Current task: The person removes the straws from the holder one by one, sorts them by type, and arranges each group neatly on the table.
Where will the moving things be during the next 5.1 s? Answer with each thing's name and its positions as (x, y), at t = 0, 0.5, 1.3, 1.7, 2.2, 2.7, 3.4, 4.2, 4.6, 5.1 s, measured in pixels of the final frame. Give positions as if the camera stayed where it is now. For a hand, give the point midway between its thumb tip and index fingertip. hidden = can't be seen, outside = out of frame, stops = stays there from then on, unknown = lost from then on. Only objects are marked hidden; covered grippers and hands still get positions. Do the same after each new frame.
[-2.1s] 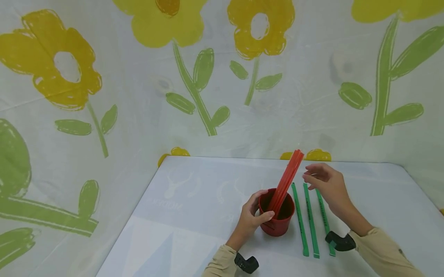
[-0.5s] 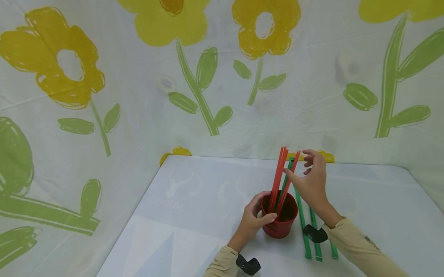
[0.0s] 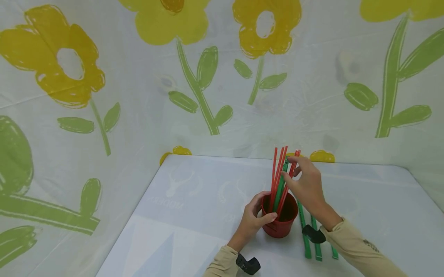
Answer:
green wrapped straw: (280, 189) (279, 189) (278, 189) (278, 189) (283, 187) (290, 183) (305, 176) (324, 174) (333, 171) (345, 176)
right hand: (284, 166) (281, 170) (278, 182) (279, 183) (285, 175) (295, 167) (317, 158) (340, 155) (349, 152) (360, 153)

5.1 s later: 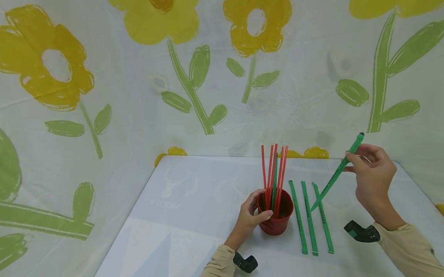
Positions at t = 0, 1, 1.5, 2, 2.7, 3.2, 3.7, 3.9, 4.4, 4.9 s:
green wrapped straw: (338, 172) (342, 185) (343, 192) (342, 198) (340, 206) (340, 210) (338, 214) stops
right hand: (352, 149) (350, 162) (349, 167) (345, 172) (338, 178) (334, 183) (331, 187) (331, 189) (330, 194) (332, 190)

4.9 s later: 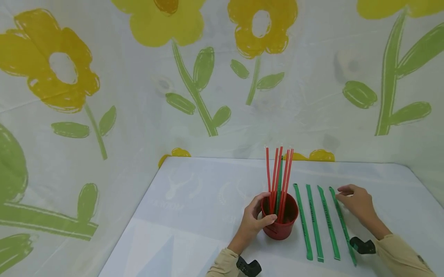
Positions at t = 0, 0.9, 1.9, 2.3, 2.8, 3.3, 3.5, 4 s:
right hand: (338, 194) (318, 179) (290, 168) (283, 166) (279, 169) (278, 170) stops

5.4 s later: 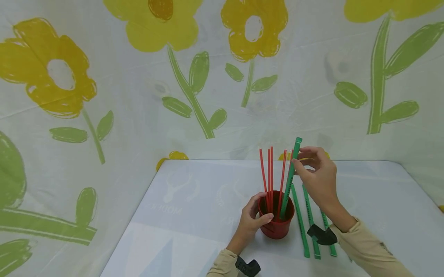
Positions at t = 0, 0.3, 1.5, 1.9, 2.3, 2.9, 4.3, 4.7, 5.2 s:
green wrapped straw: (291, 178) (300, 174) (330, 172) (338, 177) (347, 182) (354, 193) (355, 214) (353, 215) (352, 219)
right hand: (297, 155) (309, 150) (337, 145) (341, 149) (345, 152) (350, 163) (348, 183) (347, 186) (346, 194)

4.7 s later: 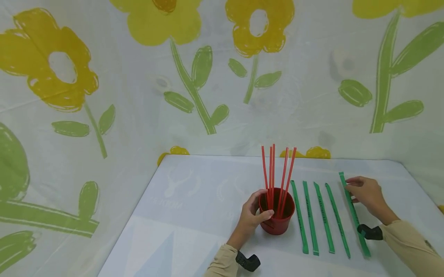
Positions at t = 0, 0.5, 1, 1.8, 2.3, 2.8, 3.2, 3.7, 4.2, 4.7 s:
right hand: (347, 185) (347, 192) (349, 193) (345, 184) (331, 176) (312, 171) (297, 170) (289, 174) (287, 175) (291, 170)

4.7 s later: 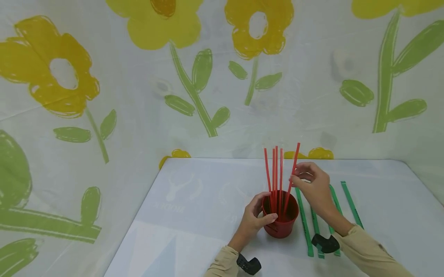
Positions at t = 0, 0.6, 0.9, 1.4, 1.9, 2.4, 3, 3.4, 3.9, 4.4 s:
red straw: (291, 179) (304, 175) (313, 176) (333, 170) (353, 170) (361, 180) (372, 191) (377, 199) (378, 206) (375, 217)
right hand: (293, 171) (307, 164) (319, 164) (342, 160) (359, 159) (366, 165) (374, 171) (378, 177) (376, 184) (372, 195)

